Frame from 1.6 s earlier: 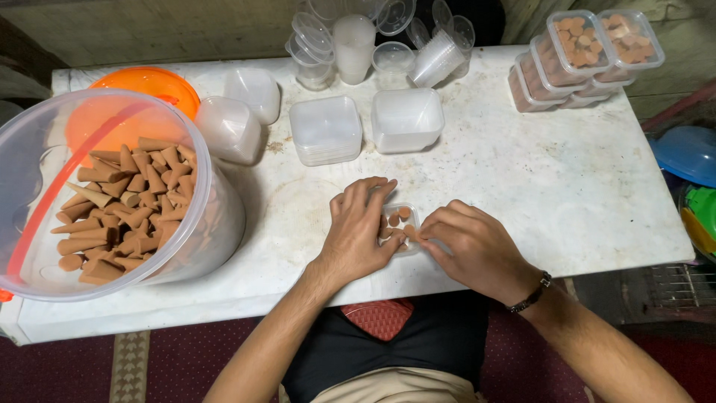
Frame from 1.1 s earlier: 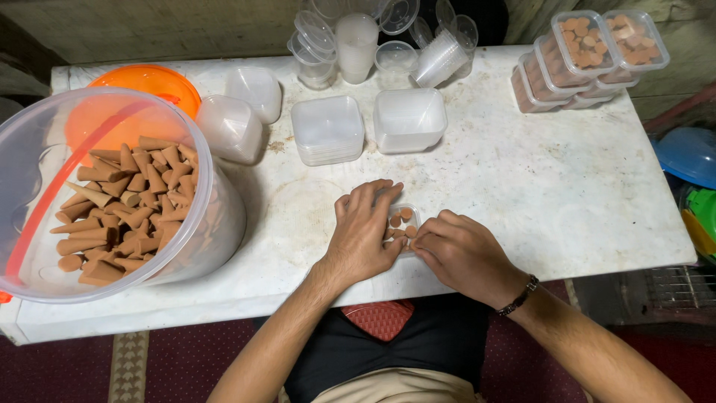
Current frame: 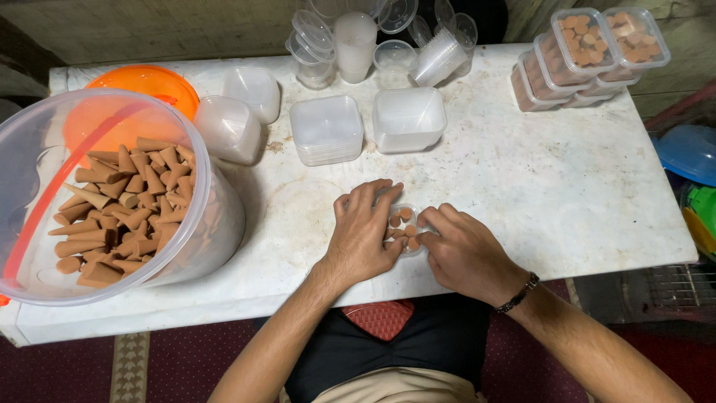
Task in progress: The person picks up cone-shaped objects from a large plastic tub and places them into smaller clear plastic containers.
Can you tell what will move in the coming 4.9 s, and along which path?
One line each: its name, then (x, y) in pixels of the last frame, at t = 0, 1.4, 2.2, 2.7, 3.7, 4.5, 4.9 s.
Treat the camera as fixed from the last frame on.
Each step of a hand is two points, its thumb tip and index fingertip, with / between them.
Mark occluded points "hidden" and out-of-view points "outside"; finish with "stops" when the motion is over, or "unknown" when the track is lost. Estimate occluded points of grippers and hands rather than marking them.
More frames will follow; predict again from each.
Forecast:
brown incense cone: hidden hidden hidden hidden hidden (361, 208) (395, 204)
left hand: (402, 243)/(400, 189) (390, 231)/(391, 185) (340, 235)/(341, 199) outside (89, 193)/(95, 185) (349, 210)/(344, 206) (383, 211)/(385, 194)
right hand: (436, 248)/(429, 246) (436, 240)/(423, 236) (419, 217)/(405, 218) (165, 190)/(135, 203) (134, 184)/(126, 186) (372, 213)/(371, 204) (404, 208)/(400, 201)

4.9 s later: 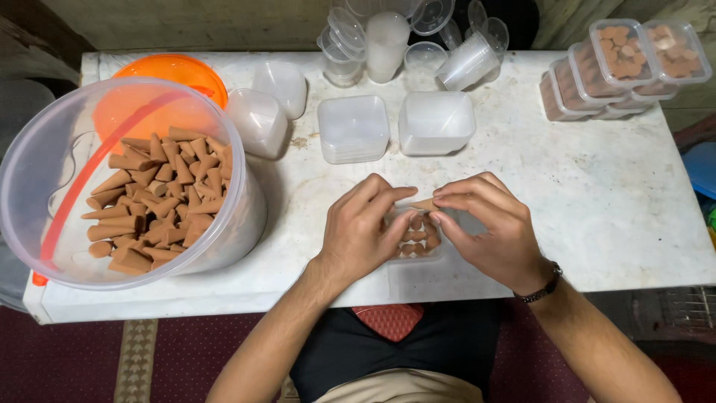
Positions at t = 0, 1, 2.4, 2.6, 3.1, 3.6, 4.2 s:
brown incense cone: (425, 205) (415, 222) hidden hidden hidden hidden hidden
left hand: (411, 211)/(414, 194) (386, 217)/(384, 193) (316, 261)/(314, 226) (139, 228)/(146, 201) (149, 254)/(158, 245) (180, 264)/(187, 252) (138, 229)/(144, 219)
right hand: (434, 210)/(431, 203) (419, 228)/(424, 229) (336, 221)/(339, 211) (220, 221)/(221, 209) (138, 172)/(124, 169) (145, 172)/(134, 168) (212, 162)/(201, 149)

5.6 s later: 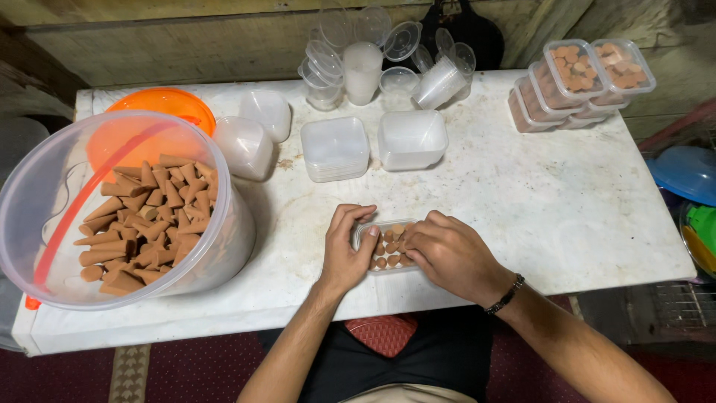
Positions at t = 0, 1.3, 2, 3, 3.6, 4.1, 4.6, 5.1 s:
brown incense cone: hidden hidden hidden hidden (102, 246) (341, 247) (411, 239) (403, 263)
left hand: (375, 228)/(375, 209) (374, 229)/(372, 210) (80, 256)/(83, 229) (124, 290)/(120, 268) (77, 262)/(69, 254) (327, 261)/(313, 250) (393, 256)/(385, 225) (392, 263)/(386, 207)
right hand: (410, 252)/(413, 253) (412, 250)/(410, 244) (153, 229)/(154, 224) (158, 192)/(143, 197) (150, 169)/(116, 178) (362, 250)/(358, 239) (418, 250)/(410, 233) (408, 267)/(403, 266)

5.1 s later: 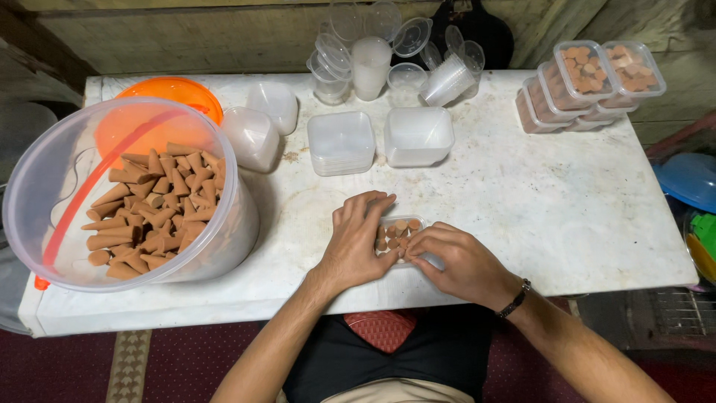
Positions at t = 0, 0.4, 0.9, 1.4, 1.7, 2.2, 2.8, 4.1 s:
left hand: (396, 255)/(392, 200) (397, 255)/(391, 199) (395, 255)/(392, 199) (396, 256)/(391, 200) (397, 255)/(391, 201) (344, 245)/(334, 192) (146, 215)/(151, 207) (112, 213)/(109, 213)
right hand: (412, 259)/(407, 257) (409, 263)/(408, 260) (418, 262)/(409, 260) (429, 253)/(410, 248) (432, 252)/(413, 246) (374, 223)/(353, 224) (163, 162)/(132, 175) (238, 151)/(209, 151)

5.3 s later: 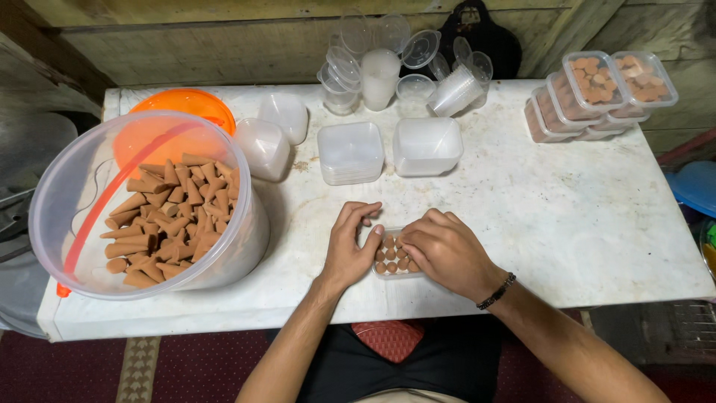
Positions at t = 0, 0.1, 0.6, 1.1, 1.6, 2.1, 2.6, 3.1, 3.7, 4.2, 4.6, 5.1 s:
brown incense cone: hidden hidden hidden hidden hidden hidden (202, 243) (178, 214) (179, 208) (394, 240) (395, 240) (396, 254)
left hand: (380, 227)/(381, 203) (382, 227)/(384, 206) (384, 230)/(386, 209) (385, 230)/(387, 211) (376, 229)/(378, 210) (175, 251)/(177, 225) (193, 266)/(204, 244) (176, 227)/(174, 218) (177, 223)/(172, 197) (393, 246)/(395, 234) (400, 244)/(398, 236) (387, 246)/(390, 216)
right hand: (405, 246)/(405, 247) (404, 247)/(405, 246) (399, 248)/(408, 252) (402, 245)/(412, 247) (406, 238)/(407, 234) (239, 208)/(231, 200) (170, 154)/(132, 144) (177, 152)/(135, 146) (240, 157)/(222, 138) (415, 252)/(412, 233) (412, 244)/(410, 235) (404, 257)/(401, 255)

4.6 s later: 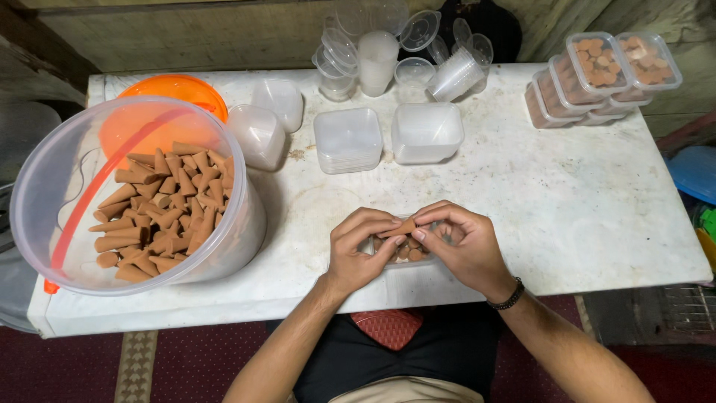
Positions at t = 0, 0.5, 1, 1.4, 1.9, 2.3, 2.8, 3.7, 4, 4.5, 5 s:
brown incense cone: (399, 228) (400, 243) (399, 244) (399, 243) (399, 243) (400, 243) hidden hidden hidden hidden hidden
left hand: (405, 232)/(403, 224) (390, 234)/(393, 204) (391, 241)/(400, 207) (391, 240)/(399, 208) (391, 239)/(399, 209) (392, 240)/(399, 210) (318, 252)/(316, 222) (139, 273)/(147, 257) (149, 271)/(153, 258) (125, 242)/(128, 237) (352, 228)/(355, 222)
right hand: (416, 231)/(414, 222) (407, 245)/(405, 243) (405, 247)/(407, 248) (407, 244)/(409, 245) (405, 243)/(408, 244) (408, 243)/(409, 241) (340, 217)/(344, 216) (141, 186)/(136, 189) (143, 187)/(139, 190) (158, 174)/(138, 164) (399, 237)/(394, 216)

